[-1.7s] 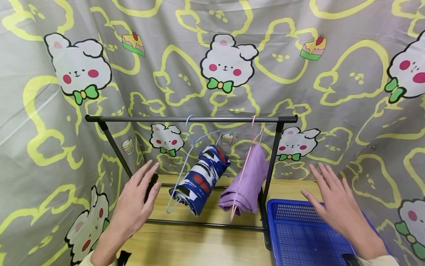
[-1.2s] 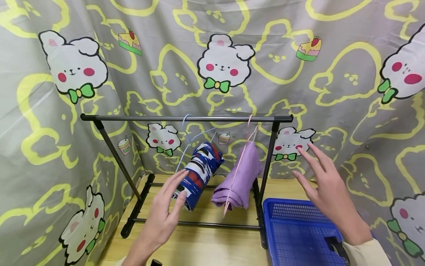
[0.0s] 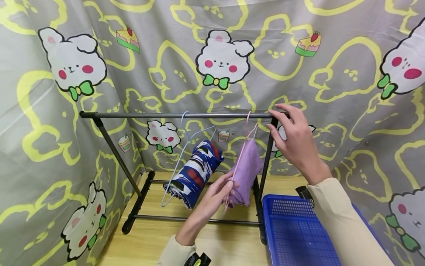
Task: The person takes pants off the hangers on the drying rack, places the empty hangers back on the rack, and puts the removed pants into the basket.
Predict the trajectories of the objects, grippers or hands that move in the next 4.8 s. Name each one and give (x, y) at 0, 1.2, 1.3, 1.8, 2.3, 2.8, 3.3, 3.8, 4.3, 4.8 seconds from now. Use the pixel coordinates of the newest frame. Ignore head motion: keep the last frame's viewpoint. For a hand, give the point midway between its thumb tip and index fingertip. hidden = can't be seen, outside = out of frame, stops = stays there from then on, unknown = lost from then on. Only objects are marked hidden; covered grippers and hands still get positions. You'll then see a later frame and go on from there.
purple pants: (244, 176) (248, 169) (247, 170) (245, 173) (235, 165) (230, 175) (228, 194) (224, 208) (223, 210) (221, 211)
pink hanger: (242, 155) (245, 148) (244, 149) (241, 150) (228, 140) (224, 148) (224, 167) (224, 183) (224, 187) (225, 189)
left hand: (234, 179) (236, 184) (236, 183) (229, 181) (216, 176) (207, 187) (199, 207) (192, 220) stops
right hand: (270, 119) (268, 114) (270, 113) (268, 113) (268, 114) (268, 114) (269, 114) (269, 115) (277, 132) (271, 176)

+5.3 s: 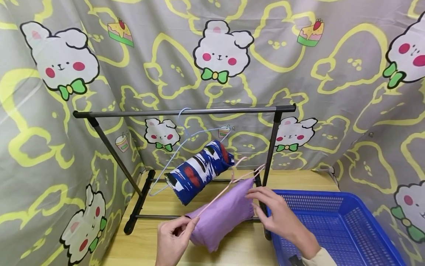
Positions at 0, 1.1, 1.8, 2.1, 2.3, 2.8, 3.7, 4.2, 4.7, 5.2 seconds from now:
purple pants: (224, 214) (222, 230) (226, 230) (230, 229) (231, 230) (245, 224) (279, 216) (292, 216) stops
pink hanger: (230, 189) (236, 198) (237, 196) (234, 196) (234, 196) (234, 194) (226, 194) (217, 183) (215, 162) (214, 146)
left hand: (196, 226) (193, 231) (196, 226) (194, 228) (194, 229) (196, 229) (194, 225) (186, 220) (192, 198) (196, 178)
right hand: (249, 203) (221, 223) (229, 218) (237, 217) (240, 218) (264, 206) (303, 202) (311, 204) stops

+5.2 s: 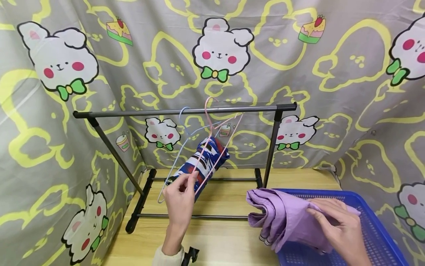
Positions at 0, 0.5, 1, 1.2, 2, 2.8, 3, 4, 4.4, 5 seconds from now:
purple pants: (294, 219) (289, 215) (286, 212) (286, 212) (290, 213) (286, 219) (283, 220) (287, 219) (305, 218) (313, 207)
pink hanger: (214, 146) (218, 145) (221, 146) (222, 147) (220, 153) stops
left hand: (196, 178) (202, 174) (205, 177) (207, 174) (259, 202) (267, 212) (261, 210) (269, 207) (287, 209) (304, 210)
right hand: (311, 207) (305, 206) (301, 204) (301, 203) (294, 206) (283, 211) (280, 212) (307, 218) (329, 217) (340, 215)

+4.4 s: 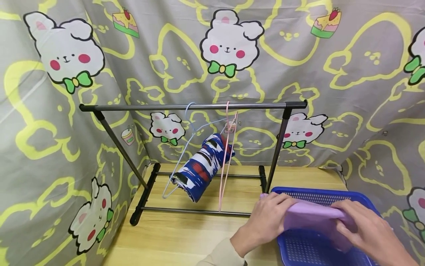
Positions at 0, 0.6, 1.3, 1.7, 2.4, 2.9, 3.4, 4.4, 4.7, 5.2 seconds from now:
purple pants: (313, 219) (321, 208) (320, 220) (323, 232) (323, 236) (318, 241) stops
left hand: (293, 209) (310, 211) (313, 231) (313, 254) (313, 265) (309, 243) (303, 225) (239, 186) (204, 174) (174, 166)
right hand: (336, 219) (348, 217) (347, 232) (348, 250) (340, 257) (336, 240) (326, 221) (293, 173) (283, 160) (269, 129)

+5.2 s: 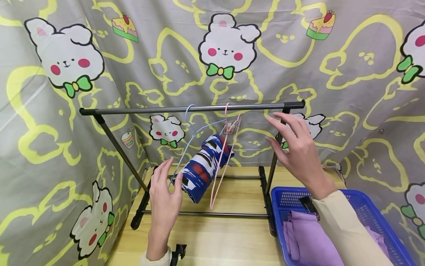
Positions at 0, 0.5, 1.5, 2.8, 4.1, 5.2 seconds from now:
blue, white and red patterned pants: (203, 167) (203, 167) (209, 167) (192, 174) (196, 214) (205, 220)
light blue hanger: (194, 146) (193, 146) (192, 145) (170, 153) (181, 190) (195, 198)
left hand: (176, 167) (179, 169) (180, 168) (151, 182) (151, 214) (160, 216)
right hand: (269, 129) (262, 110) (264, 104) (264, 104) (264, 105) (279, 176)

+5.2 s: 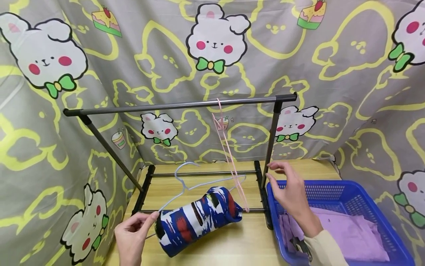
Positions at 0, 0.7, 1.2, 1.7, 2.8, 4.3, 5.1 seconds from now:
blue, white and red patterned pants: (198, 220) (209, 219) (207, 223) (211, 225) (211, 223) (216, 214) (232, 218)
light blue hanger: (189, 197) (205, 194) (212, 196) (215, 199) (219, 199) (216, 193) (194, 202)
left hand: (153, 217) (167, 212) (174, 211) (177, 211) (181, 216) (181, 210) (161, 221)
right hand: (273, 171) (252, 206) (222, 211) (222, 214) (224, 213) (234, 214) (250, 217)

